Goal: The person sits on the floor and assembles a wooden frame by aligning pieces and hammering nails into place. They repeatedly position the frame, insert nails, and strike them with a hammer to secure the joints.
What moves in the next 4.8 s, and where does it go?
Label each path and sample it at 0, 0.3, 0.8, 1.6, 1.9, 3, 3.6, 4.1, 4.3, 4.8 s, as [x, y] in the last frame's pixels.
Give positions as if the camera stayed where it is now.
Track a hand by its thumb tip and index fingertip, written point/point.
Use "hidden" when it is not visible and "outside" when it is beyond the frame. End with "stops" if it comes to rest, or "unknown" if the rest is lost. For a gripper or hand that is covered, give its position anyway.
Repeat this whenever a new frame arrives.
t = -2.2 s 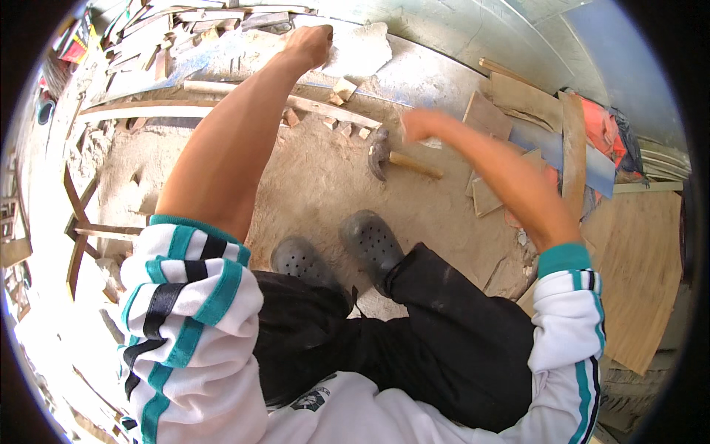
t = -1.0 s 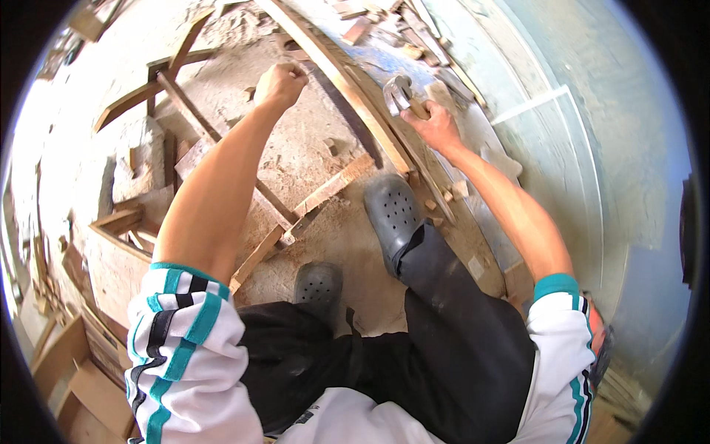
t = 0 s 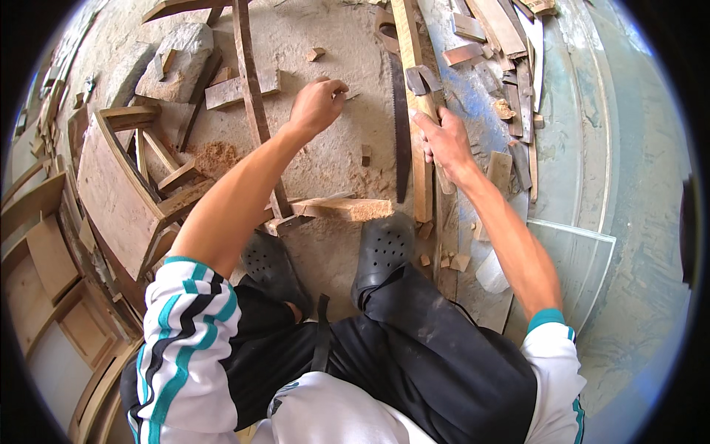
claw hammer with wooden handle: [427, 108] [429, 115] [400, 111] [375, 98] [374, 95] [372, 96] [373, 92] [371, 92] stops
thin metal nail: [352, 97] [351, 94] [350, 89] [347, 85] stops
right hand: [412, 112]/[422, 124] [414, 121]/[422, 131] [384, 115]/[396, 126] [360, 99]/[373, 113] [358, 96]/[370, 110] [356, 95]/[368, 103] [357, 92]/[369, 106] stops

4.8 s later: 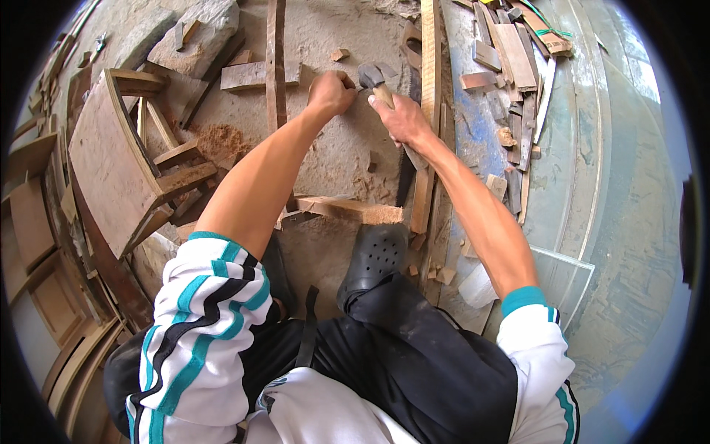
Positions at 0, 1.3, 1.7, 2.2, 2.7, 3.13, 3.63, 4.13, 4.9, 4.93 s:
claw hammer with wooden handle: [385, 100] [386, 102] [385, 105] [383, 105] [417, 103] [413, 106] [418, 105] [399, 111] [390, 116] [389, 116]
right hand: [370, 100]/[383, 118] [371, 101]/[383, 117] [372, 103]/[386, 114] [371, 106]/[383, 122] [401, 97]/[411, 116] [399, 102]/[406, 123] [404, 99]/[409, 121] [384, 108]/[393, 129] [375, 112]/[388, 128] [374, 114]/[388, 132]

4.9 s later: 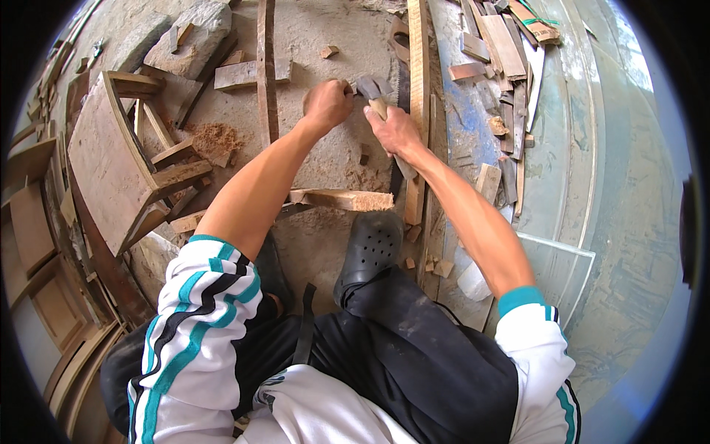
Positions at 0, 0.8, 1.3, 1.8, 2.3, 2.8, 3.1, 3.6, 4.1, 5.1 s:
claw hammer with wooden handle: [379, 109] [385, 110] [381, 100] [381, 99] [381, 105] [420, 99] [428, 101] [443, 82] [487, 115] [522, 191]
thin metal nail: [357, 94] [361, 93] [359, 94] [358, 93] [360, 94] [370, 86] [376, 81] [404, 81] [449, 110] hidden
left hand: [351, 96]/[348, 92] [352, 96]/[348, 93] [350, 96]/[348, 93] [351, 96]/[347, 93] [350, 94]/[349, 92] [349, 91]/[344, 88] [370, 88]/[361, 90] [398, 86]/[392, 92] [444, 114]/[432, 113] [470, 125]/[470, 124]
right hand: [365, 107]/[379, 125] [368, 106]/[381, 123] [365, 99]/[377, 117] [368, 101]/[383, 122] [366, 103]/[383, 118] [406, 92]/[411, 114] [410, 95]/[415, 113] [419, 80]/[417, 86] [469, 110]/[466, 117] [509, 182]/[506, 182]

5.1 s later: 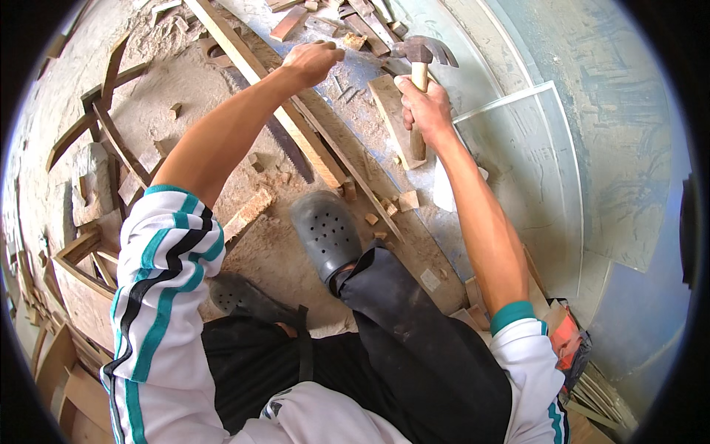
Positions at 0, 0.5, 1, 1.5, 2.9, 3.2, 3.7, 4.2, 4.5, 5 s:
claw hammer with wooden handle: [419, 78] [405, 75] [402, 80] [360, 65] [225, 133] [227, 131] [225, 130] [216, 88] [211, 89] [208, 95]
left hand: [333, 63]/[335, 61] [345, 85]/[334, 80] [358, 102]/[345, 91] [295, 57]/[284, 62] [188, 55]/[187, 56] [180, 59]/[179, 62] [174, 57]/[170, 59] [172, 53]/[167, 48] [176, 41]/[174, 35] [172, 44]/[169, 44]
right hand: [397, 80]/[399, 83] [382, 78]/[385, 82] [383, 83]/[385, 86] [338, 72]/[346, 77] [242, 134]/[239, 128] [242, 130]/[240, 125] [241, 133]/[241, 124] [212, 101]/[225, 93] [220, 97]/[223, 96] [223, 100]/[223, 97]

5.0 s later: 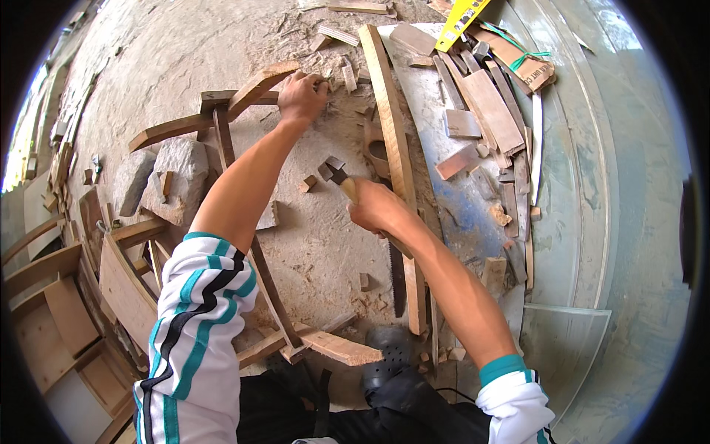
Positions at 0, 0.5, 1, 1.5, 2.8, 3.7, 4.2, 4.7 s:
claw hammer with wooden handle: [349, 189] [351, 190] [351, 190] [354, 191] [348, 195] [348, 196] [346, 198] [367, 198]
left hand: [325, 84]/[321, 79] [314, 78]/[312, 68] [312, 79]/[313, 73] [317, 67]/[307, 57] [301, 54]/[304, 49] [304, 55]/[302, 54] [307, 62]/[300, 57] [331, 140]/[325, 147]
right hand: [365, 210]/[362, 198] [363, 207]/[360, 195] [364, 208]/[362, 198] [365, 213]/[364, 203] [350, 210]/[356, 200] [350, 211]/[356, 203] [347, 212]/[353, 202] [354, 214]/[368, 208]

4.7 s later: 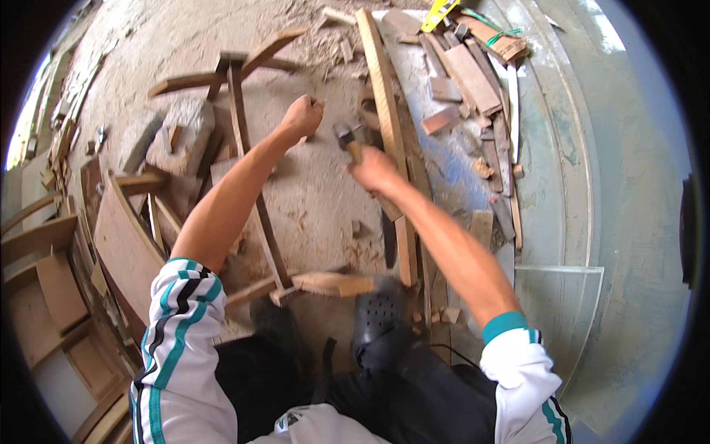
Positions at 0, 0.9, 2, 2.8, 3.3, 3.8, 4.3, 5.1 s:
claw hammer with wooden handle: [355, 153] [381, 183] [383, 184] [383, 182] [384, 182] [373, 178] [357, 177] [362, 175]
thin metal nail: hidden [329, 167] [330, 164] [332, 162] [337, 160] [343, 160] stops
left hand: [322, 104]/[317, 111] [317, 164]/[323, 158] [322, 158]/[319, 153] [329, 159]/[326, 154] [330, 160]/[325, 156] [334, 164]/[330, 159] stops
right hand: [343, 166]/[356, 163] [366, 192]/[381, 195] [370, 196]/[384, 197] [369, 194]/[383, 194] [369, 192]/[383, 195] [354, 184]/[371, 190] [341, 185]/[359, 188] [344, 183]/[362, 184]

